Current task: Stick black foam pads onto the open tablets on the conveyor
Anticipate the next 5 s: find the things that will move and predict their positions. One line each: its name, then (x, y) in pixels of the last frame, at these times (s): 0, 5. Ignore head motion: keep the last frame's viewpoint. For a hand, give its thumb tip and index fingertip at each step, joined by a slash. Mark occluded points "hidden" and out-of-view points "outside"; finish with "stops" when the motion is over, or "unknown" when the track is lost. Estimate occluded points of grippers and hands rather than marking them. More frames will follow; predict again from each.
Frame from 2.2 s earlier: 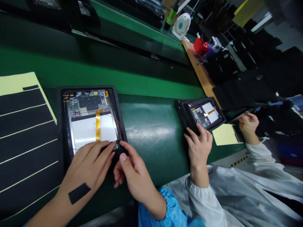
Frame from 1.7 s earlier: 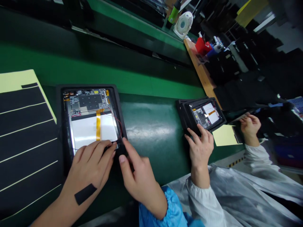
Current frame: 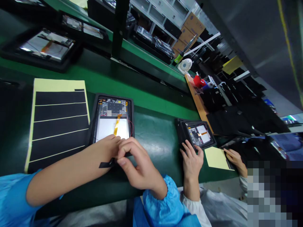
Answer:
right hand: (113, 159)/(122, 164) (130, 126)/(129, 128)

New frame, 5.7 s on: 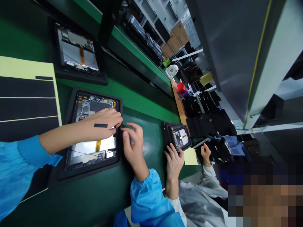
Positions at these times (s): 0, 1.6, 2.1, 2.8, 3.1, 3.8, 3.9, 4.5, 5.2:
open tablet in black tray: (93, 132) (144, 39) (138, 53) stops
open tablet in black tray: (78, 52) (78, 52) (110, 69) (112, 133) (110, 128) stops
black foam strip: (101, 125) (58, 110) (58, 104) (54, 175) (66, 201) (77, 169) (69, 166) (66, 162) (68, 171)
left hand: (114, 126)/(114, 128) (80, 89)/(75, 78) (85, 89)/(89, 80) (98, 157)/(95, 153) (109, 167)/(120, 160) (114, 160)/(119, 155) (109, 154)/(116, 152) (107, 152)/(112, 149) (108, 153)/(115, 151)
right hand: (121, 134)/(119, 129) (141, 47)/(143, 49) (125, 78)/(126, 81) (128, 163)/(127, 151) (118, 156)/(115, 164) (142, 145)/(140, 145) (134, 147)/(133, 149) (122, 149)/(119, 151) unknown

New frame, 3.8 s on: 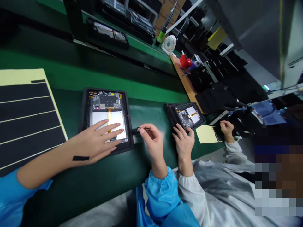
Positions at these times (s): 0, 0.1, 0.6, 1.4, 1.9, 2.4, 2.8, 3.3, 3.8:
black foam strip: (81, 158) (74, 156) (69, 153) (72, 161) (96, 171) (88, 161) (91, 153) (90, 148) (85, 142)
left hand: (115, 147)/(121, 142) (109, 142)/(117, 140) (105, 141)/(113, 138) (106, 141)/(116, 139) (113, 143)/(120, 140) (116, 139)/(114, 142) (115, 135)/(119, 140) (115, 134)/(114, 139) (113, 132)/(111, 138)
right hand: (139, 129)/(137, 129) (132, 133)/(131, 134) (122, 137)/(120, 139) unknown

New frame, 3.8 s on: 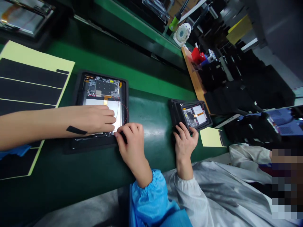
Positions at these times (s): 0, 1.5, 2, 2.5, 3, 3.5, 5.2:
black foam strip: (77, 131) hidden (94, 149) (84, 158) (138, 125) (118, 127) (121, 128)
right hand: (186, 132)/(190, 131) (186, 132)/(190, 130) (152, 129)/(158, 127) (86, 150)/(78, 169) (141, 128)/(138, 129) (127, 133)/(120, 129) (162, 136)/(156, 128)

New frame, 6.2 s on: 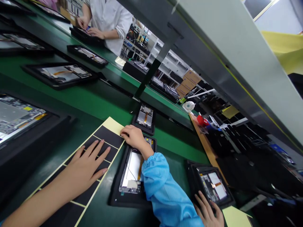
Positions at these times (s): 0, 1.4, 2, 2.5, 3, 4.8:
short black foam strip: hidden (169, 157) (158, 163) (138, 180) (139, 182) (139, 183)
right hand: (201, 208)/(193, 208) (175, 165)/(171, 160) (171, 173)/(168, 171) (152, 189)/(151, 177) (152, 194)/(152, 179) (146, 200)/(149, 181)

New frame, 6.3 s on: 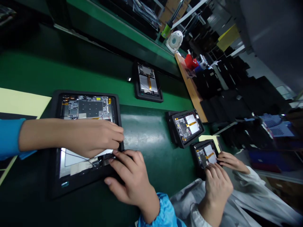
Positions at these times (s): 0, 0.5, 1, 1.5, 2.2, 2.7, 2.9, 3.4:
short black foam strip: (113, 156) (129, 149) (117, 144) (121, 139) (125, 133) (130, 119) (128, 123) (125, 123)
right hand: (105, 179)/(107, 161) (127, 160)/(126, 155) (120, 140)/(121, 146) (110, 134)/(115, 144) (130, 117)/(123, 133) (125, 119)/(131, 121) (129, 121)/(128, 123) (126, 122)/(129, 123)

